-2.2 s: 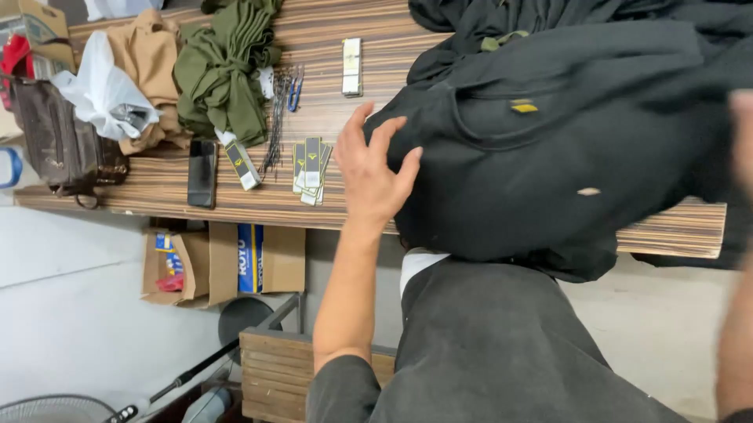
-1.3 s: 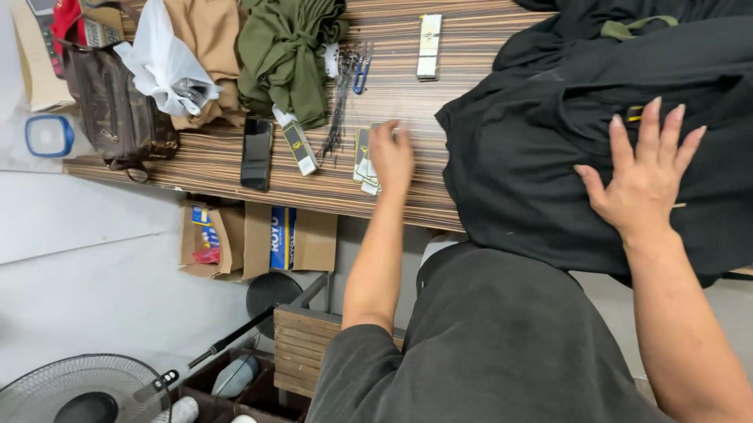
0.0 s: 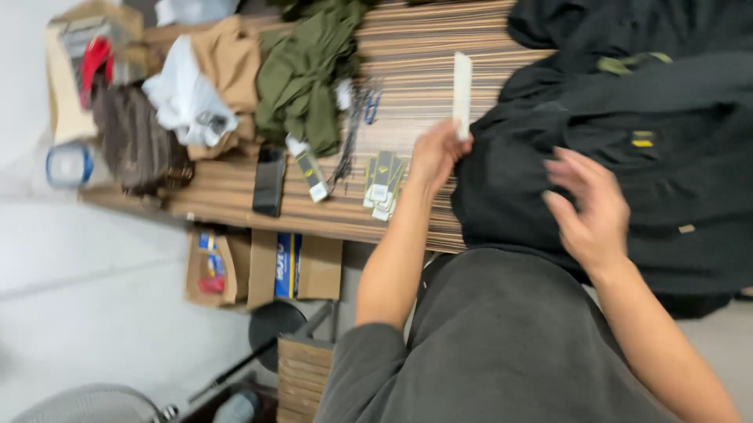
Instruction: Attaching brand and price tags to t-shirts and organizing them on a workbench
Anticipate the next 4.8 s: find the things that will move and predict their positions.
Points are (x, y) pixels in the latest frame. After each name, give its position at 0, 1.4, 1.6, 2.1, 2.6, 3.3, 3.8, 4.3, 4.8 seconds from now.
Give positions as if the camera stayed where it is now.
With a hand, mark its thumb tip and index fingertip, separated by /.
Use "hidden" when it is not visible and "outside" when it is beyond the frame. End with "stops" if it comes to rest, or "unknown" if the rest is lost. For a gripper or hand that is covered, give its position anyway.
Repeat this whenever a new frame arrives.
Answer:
stack of white label strips: (462, 94) (555, 177) (560, 175) (576, 116) (439, 100) (435, 90) stops
small bunch of white label strips: hidden hidden (528, 193) (501, 188) (400, 116) (411, 99) stops
left hand: (460, 124)/(461, 123) (527, 208)/(529, 189) (523, 200)/(524, 186) (470, 213)/(470, 206) (394, 136)/(394, 135) (398, 116)/(397, 121) (400, 104)/(400, 117) (414, 111)/(403, 113) (399, 110)/(402, 113)
right hand: (552, 192)/(565, 159) (554, 154)/(546, 150) (545, 157)/(547, 148) (570, 89)/(562, 102) (435, 82)/(435, 78) (492, 149)/(489, 142) (497, 161)/(490, 157) stops

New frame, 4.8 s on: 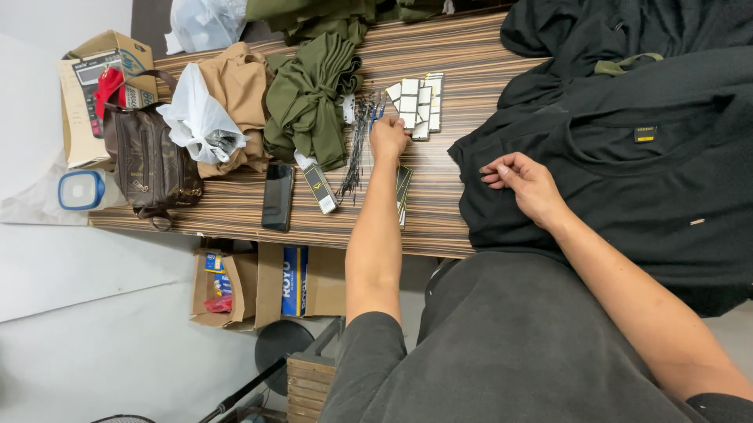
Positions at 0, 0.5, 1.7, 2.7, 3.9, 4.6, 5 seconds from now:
single white label strip: hidden hidden (499, 190) (465, 188) (480, 203) (522, 210) (556, 216)
black and yellow hang tag: hidden hidden (382, 178) (464, 187) (464, 195) (488, 214) (545, 210)
left hand: (400, 122)/(403, 124) (395, 112)/(396, 124) (394, 189)/(373, 189) (460, 196)/(455, 203) (328, 150)/(331, 155) (307, 152)/(304, 139) (513, 217)/(518, 207)
right hand: (499, 165)/(490, 165) (500, 165)/(491, 164) (494, 167)/(495, 173) (480, 167)/(479, 169) (470, 184)/(475, 170) (488, 194)/(488, 186) (542, 191)/(541, 186)

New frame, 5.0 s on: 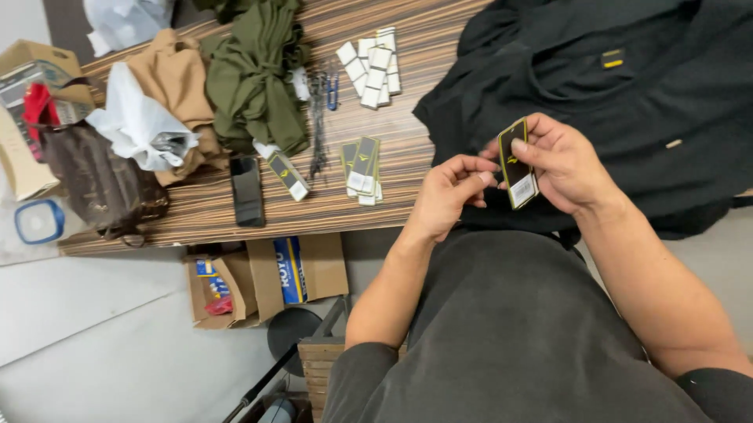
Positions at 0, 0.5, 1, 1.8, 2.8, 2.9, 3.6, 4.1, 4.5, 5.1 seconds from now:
single white label strip: (531, 167) (592, 143) (660, 118) hidden hidden hidden hidden hidden hidden hidden
black and yellow hang tag: (516, 163) (585, 150) (641, 140) (657, 141) (641, 149) (643, 149) (649, 154) (639, 152) (625, 152) (623, 154)
thin black tag string: hidden (562, 75) (596, 86) (664, 108) hidden hidden (642, 162) (632, 158) (624, 155) (622, 155)
left hand: (488, 175)/(491, 163) (557, 161)/(569, 167) (606, 160)/(595, 149) (669, 109)/(662, 108) (687, 124)/(692, 134) (685, 125)/(691, 135) (670, 123)/(672, 130) (658, 122)/(662, 131) (649, 123)/(655, 134) (644, 122)/(649, 131)
right hand: (513, 142)/(511, 137) (579, 133)/(578, 129) (638, 119)/(642, 100) (652, 122)/(641, 102) (641, 143)/(641, 112) (644, 140)/(641, 111) (648, 131)/(635, 114) (642, 130)/(627, 117) (627, 133)/(615, 122) (627, 133)/(612, 124)

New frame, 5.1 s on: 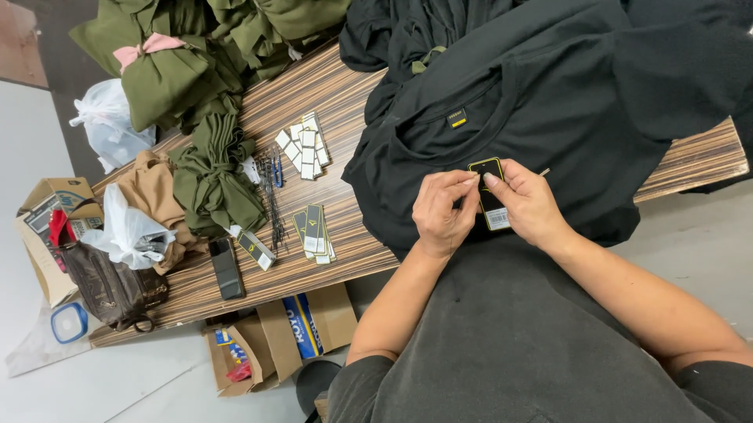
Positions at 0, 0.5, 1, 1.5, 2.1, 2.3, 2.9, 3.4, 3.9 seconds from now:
thin black tag string: (461, 206) (458, 205) hidden hidden hidden hidden hidden (466, 184) hidden
left hand: (473, 175)/(473, 184) (472, 175)/(472, 182) (471, 176)/(472, 183) (473, 176)/(473, 183) (471, 171)/(471, 165) (469, 171)/(469, 161) (467, 169)/(459, 156) (458, 165)/(447, 163) (417, 163)/(410, 166)
right hand: (488, 176)/(475, 170) (485, 178)/(474, 170) (483, 180)/(472, 170) (482, 180)/(472, 174) (473, 171)/(458, 169) (472, 173)/(461, 175) (473, 169)/(460, 166) (474, 170)/(457, 157) (486, 141)/(474, 144)

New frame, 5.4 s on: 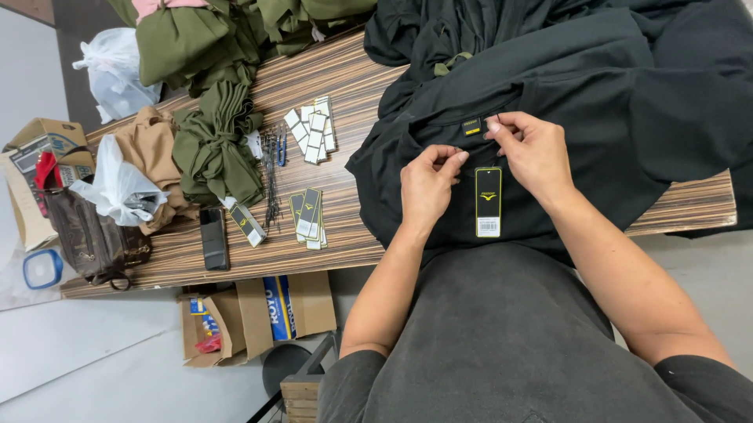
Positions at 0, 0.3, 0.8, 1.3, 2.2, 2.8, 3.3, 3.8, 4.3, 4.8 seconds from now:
black t-shirt with yellow neck label: (571, 141) (570, 140) (572, 142) (570, 142) (578, 123) (577, 139) stops
left hand: (464, 157)/(458, 153) (455, 145)/(448, 144) (455, 141)/(449, 135) (452, 138)/(454, 137) (466, 128)/(462, 131) (463, 126)/(462, 131) (463, 131)/(465, 132) (455, 140)/(448, 128) stops
right hand: (491, 125)/(488, 122) (489, 123)/(488, 118) (488, 133)/(487, 124) (488, 126)/(486, 125) (483, 121)/(483, 123) (479, 121)/(478, 131) stops

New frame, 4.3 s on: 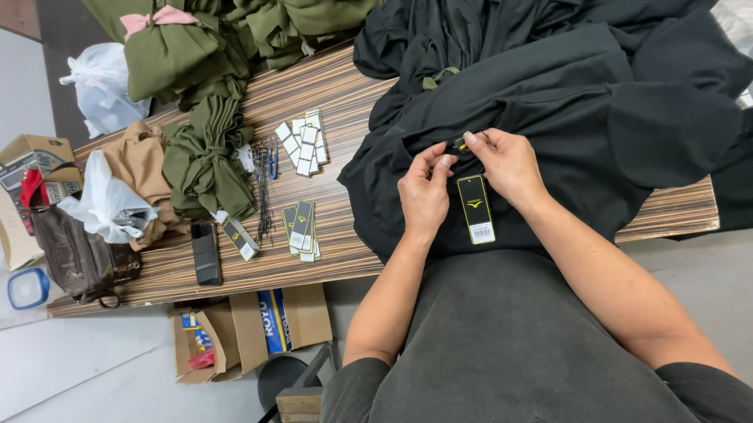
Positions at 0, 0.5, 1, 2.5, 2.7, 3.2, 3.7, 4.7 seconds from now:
thin black tag string: (461, 162) (462, 163) (463, 158) (474, 144) (477, 141) (477, 141) (477, 142) hidden
left hand: (446, 158)/(443, 143) (447, 157)/(444, 143) (462, 152)/(445, 146) (472, 126)/(473, 129) (475, 130)/(477, 132) (477, 132)/(479, 137) (477, 134)/(478, 136) (481, 137)/(476, 143)
right hand: (470, 140)/(470, 149) (470, 137)/(469, 147) (467, 145)/(469, 147) (479, 141)/(468, 147) (485, 141)/(475, 155) (481, 140)/(480, 160) (481, 141)/(480, 160) (491, 138)/(485, 147)

